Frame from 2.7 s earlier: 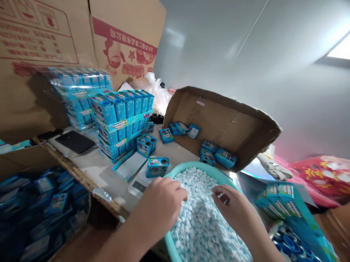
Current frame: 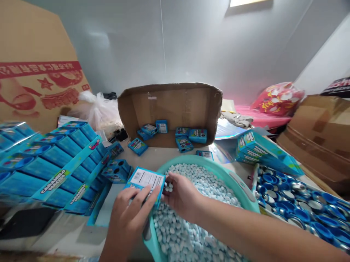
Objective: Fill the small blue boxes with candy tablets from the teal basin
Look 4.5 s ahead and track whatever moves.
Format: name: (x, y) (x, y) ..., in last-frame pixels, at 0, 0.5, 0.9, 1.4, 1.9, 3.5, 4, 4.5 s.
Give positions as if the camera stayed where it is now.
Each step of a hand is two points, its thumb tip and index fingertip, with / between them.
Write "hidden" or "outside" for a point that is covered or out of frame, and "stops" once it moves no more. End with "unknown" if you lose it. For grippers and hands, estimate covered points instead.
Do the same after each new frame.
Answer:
small blue candy box: (147, 183) (127, 193) (136, 193) stops
left hand: (146, 201)/(157, 190) (131, 193)/(123, 188) (110, 222)/(101, 212) (60, 247)/(46, 251) (79, 236)/(29, 258) (63, 255)/(55, 251) (64, 249)/(56, 247) (65, 250)/(61, 245)
right hand: (169, 172)/(164, 177) (172, 161)/(159, 170) (170, 202)/(165, 190) (169, 193)/(174, 201) (163, 180)/(164, 187) (151, 201)/(141, 193) (169, 208)/(169, 216) (175, 202)/(171, 207)

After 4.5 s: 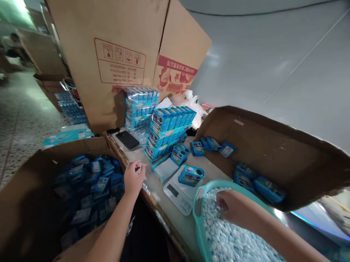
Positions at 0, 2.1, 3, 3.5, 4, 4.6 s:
small blue candy box: (191, 175) (193, 169) (181, 155) stops
small blue candy box: (271, 211) (271, 211) (271, 211) (260, 205) (247, 198) (223, 176)
left hand: (144, 165)/(142, 161) (204, 171)/(198, 166) (188, 156)/(182, 154) (186, 160)/(183, 157) (266, 219)/(268, 171) (254, 195)/(242, 180)

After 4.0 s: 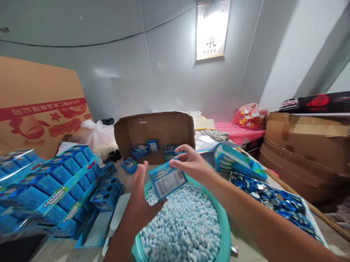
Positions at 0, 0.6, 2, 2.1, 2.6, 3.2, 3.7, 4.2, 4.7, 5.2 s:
small blue candy box: (168, 180) (152, 178) (185, 186) (185, 186) (187, 186) (190, 187) (189, 185) (184, 186) (187, 184) (188, 185)
handful of pale candy tablets: hidden hidden (179, 170) (179, 171) (179, 174) (177, 179) (179, 178) (179, 172) (176, 178) (176, 173)
left hand: (164, 196)/(141, 167) (158, 183)/(150, 176) (179, 199)/(183, 184) (179, 199)/(183, 189) (177, 198)/(180, 190) (181, 195)/(182, 177) (179, 187)/(182, 179) (176, 183)/(175, 183) (179, 189)/(174, 182) (181, 192)/(177, 185)
right hand: (170, 160)/(174, 151) (160, 212)/(159, 198) (176, 161)/(179, 160) (176, 161)/(178, 162) (178, 164)/(179, 167) (179, 168)/(177, 171) (178, 169)/(176, 169) (184, 158)/(175, 172) (172, 168)/(176, 168) (189, 161)/(174, 169)

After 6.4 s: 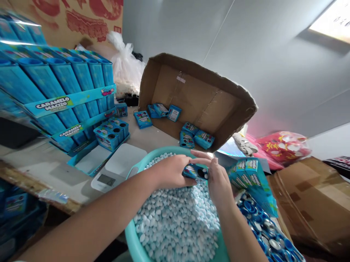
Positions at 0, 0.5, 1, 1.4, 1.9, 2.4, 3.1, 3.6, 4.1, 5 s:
small blue candy box: (196, 172) (194, 172) (193, 173) (194, 173) (192, 172) (192, 173) (193, 174) (193, 173) (190, 177) (192, 173)
handful of pale candy tablets: hidden hidden hidden hidden hidden (181, 213) (214, 163) (213, 165) hidden hidden
left hand: (198, 184)/(195, 168) (197, 184)/(195, 169) (197, 184)/(195, 170) (198, 186)/(197, 171) (197, 184)/(197, 170) (197, 184)/(198, 169) (197, 186)/(197, 171) (195, 185)/(195, 164) (187, 170)/(195, 172) (203, 180)/(202, 174)
right hand: (214, 159)/(192, 162) (217, 166)/(191, 159) (203, 169)/(201, 169) (210, 170)/(200, 170) (168, 260)/(172, 200) (175, 216)/(174, 214) (220, 151)/(215, 154) (218, 157)/(213, 159) unknown

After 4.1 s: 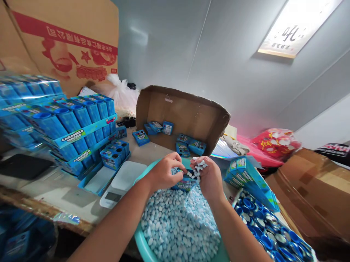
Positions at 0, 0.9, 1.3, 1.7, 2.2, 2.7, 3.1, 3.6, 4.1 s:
small blue candy box: (185, 180) (186, 177) (187, 177) (186, 178) (186, 177) (122, 163) (127, 173) stops
left hand: (181, 174)/(188, 174) (195, 180)/(194, 175) (193, 177)/(196, 169) (193, 178)/(197, 175) (190, 182)/(193, 168) (129, 160)/(121, 154) (100, 180)/(95, 171) (61, 196)/(53, 193) (72, 195)/(69, 193)

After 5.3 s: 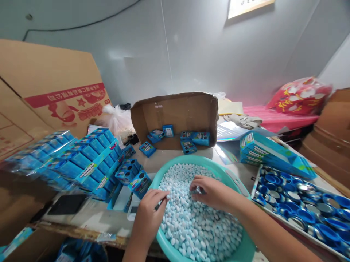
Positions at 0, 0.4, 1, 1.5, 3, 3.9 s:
small blue candy box: (141, 185) (141, 185) (141, 185) (141, 185) (139, 183) (127, 182)
left hand: (165, 197)/(169, 194) (138, 175)/(141, 175) (141, 176)/(144, 171) (152, 185)/(155, 180) (146, 178)/(138, 176) (132, 180)/(128, 169)
right hand: (194, 196)/(192, 195) (193, 194)/(193, 192) (195, 194)/(193, 191) (196, 196)/(193, 192) (194, 189)/(192, 191) (200, 188)/(195, 191)

